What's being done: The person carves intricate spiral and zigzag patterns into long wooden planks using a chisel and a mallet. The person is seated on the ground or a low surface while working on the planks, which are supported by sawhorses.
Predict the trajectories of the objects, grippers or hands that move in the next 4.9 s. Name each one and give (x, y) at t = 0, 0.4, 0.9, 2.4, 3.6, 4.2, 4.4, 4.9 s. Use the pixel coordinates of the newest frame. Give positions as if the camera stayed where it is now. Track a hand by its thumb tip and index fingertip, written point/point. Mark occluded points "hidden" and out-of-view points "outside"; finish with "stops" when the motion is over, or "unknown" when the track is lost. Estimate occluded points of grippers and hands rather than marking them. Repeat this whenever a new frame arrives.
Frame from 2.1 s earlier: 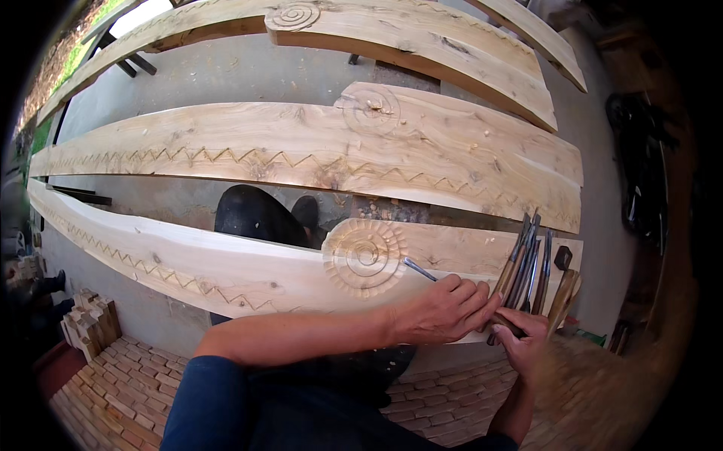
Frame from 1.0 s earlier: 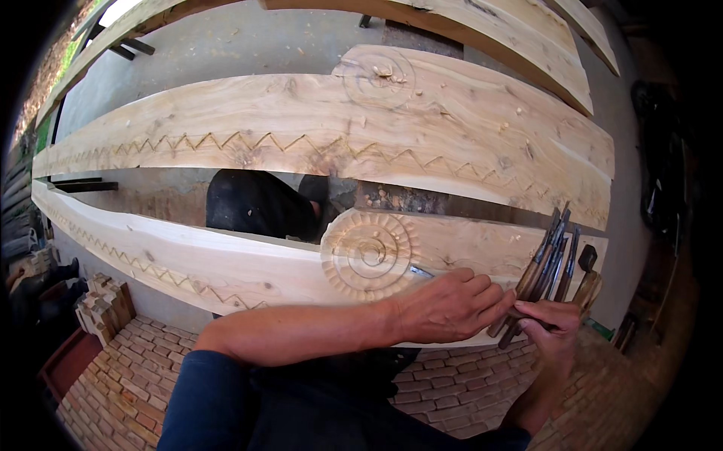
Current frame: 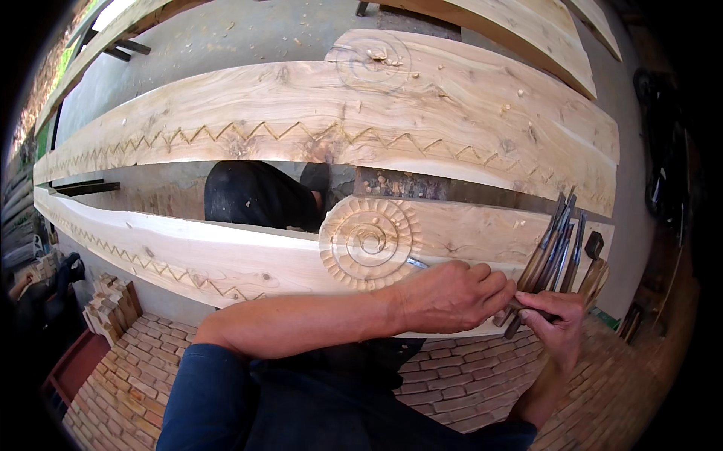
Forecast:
wood-handled carving chisel: (483, 291) (477, 291) (476, 289) (479, 300) (467, 307) (475, 298) (475, 297) (481, 285)
left hand: (483, 307)/(507, 280) (486, 310)/(488, 290) (494, 310)/(483, 293) (488, 322)/(494, 299) (489, 323)/(484, 303) (490, 321)/(492, 301) (491, 321)/(493, 301) (501, 308)/(493, 289)
right hand: (523, 313)/(521, 292) (513, 313)/(513, 293) (512, 312)/(512, 292) (515, 328)/(518, 306) (504, 325)/(507, 310) (509, 327)/(514, 308) (512, 326)/(515, 305) (518, 307)/(519, 286)

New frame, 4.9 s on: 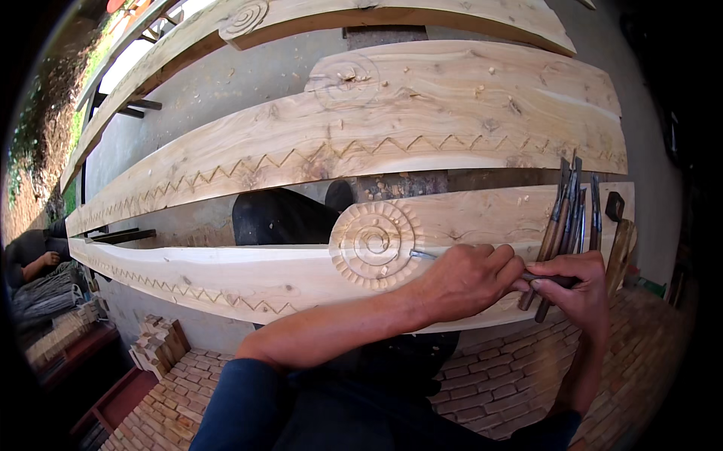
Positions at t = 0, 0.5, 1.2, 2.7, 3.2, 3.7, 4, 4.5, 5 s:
wood-handled carving chisel: (495, 269) (483, 307) (601, 265) (478, 305) (486, 297) (479, 287) (480, 303) stops
left hand: (520, 289)/(508, 271) (511, 323)/(505, 294) (402, 349)/(407, 335) (481, 333)/(514, 313) (481, 308)/(507, 287) (489, 308)/(504, 282) (484, 320)/(504, 295) (483, 325)/(502, 301) (492, 329)/(482, 308)
right hand: (538, 285)/(534, 263) (529, 319)/(526, 298) (609, 309)/(618, 291) (505, 344)/(510, 323) (525, 326)/(525, 302) (521, 311)/(519, 287) (517, 333)/(519, 309) (515, 337)/(517, 315) (512, 332)/(513, 311)

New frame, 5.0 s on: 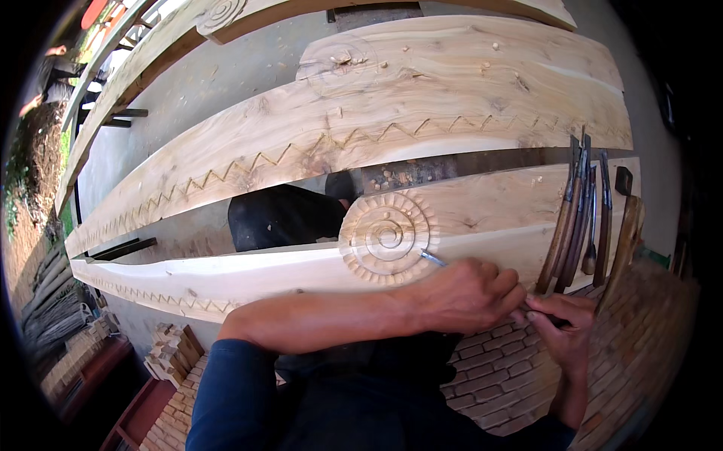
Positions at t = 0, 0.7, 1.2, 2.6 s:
wood-handled carving chisel: (495, 291) (488, 284) (494, 306) (497, 293)
left hand: (511, 315)/(500, 295) (510, 313)/(497, 291) (503, 325)/(511, 305) (506, 313)/(519, 292)
right hand: (531, 316)/(532, 297) (524, 311)/(526, 293) (524, 336)/(528, 317) (536, 321)/(537, 302)

